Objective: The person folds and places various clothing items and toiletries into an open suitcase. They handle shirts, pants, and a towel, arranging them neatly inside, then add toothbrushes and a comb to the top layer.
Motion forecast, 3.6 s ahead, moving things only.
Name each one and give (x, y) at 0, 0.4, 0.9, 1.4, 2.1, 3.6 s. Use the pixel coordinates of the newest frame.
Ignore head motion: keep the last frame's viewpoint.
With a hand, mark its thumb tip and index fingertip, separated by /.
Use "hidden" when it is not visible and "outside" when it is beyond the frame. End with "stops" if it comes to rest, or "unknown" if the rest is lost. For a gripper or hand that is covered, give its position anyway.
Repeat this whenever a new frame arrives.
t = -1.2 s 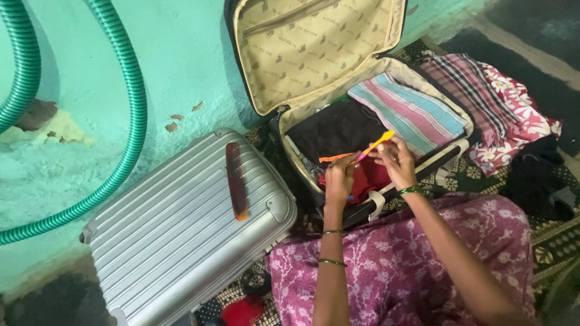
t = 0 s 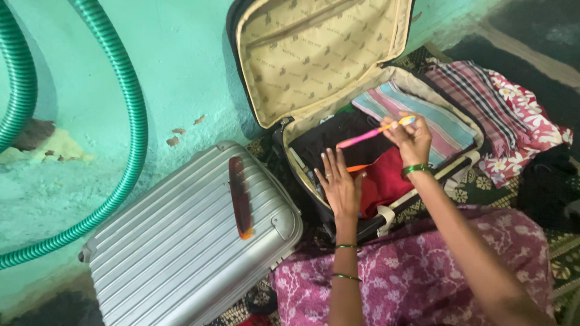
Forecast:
pink and yellow toothbrush: (376, 132) (365, 44) (327, 9) (316, 24) hidden hidden
left hand: (363, 174)/(338, 153) (369, 182)/(341, 159) (372, 182)/(343, 160) (372, 182)/(342, 158) (352, 171)/(341, 153) (338, 179)/(338, 170)
right hand: (394, 123)/(401, 114) (389, 39)/(405, 31) outside (323, 18)/(318, 11) (356, 162)/(351, 155) (278, 194)/(269, 185)

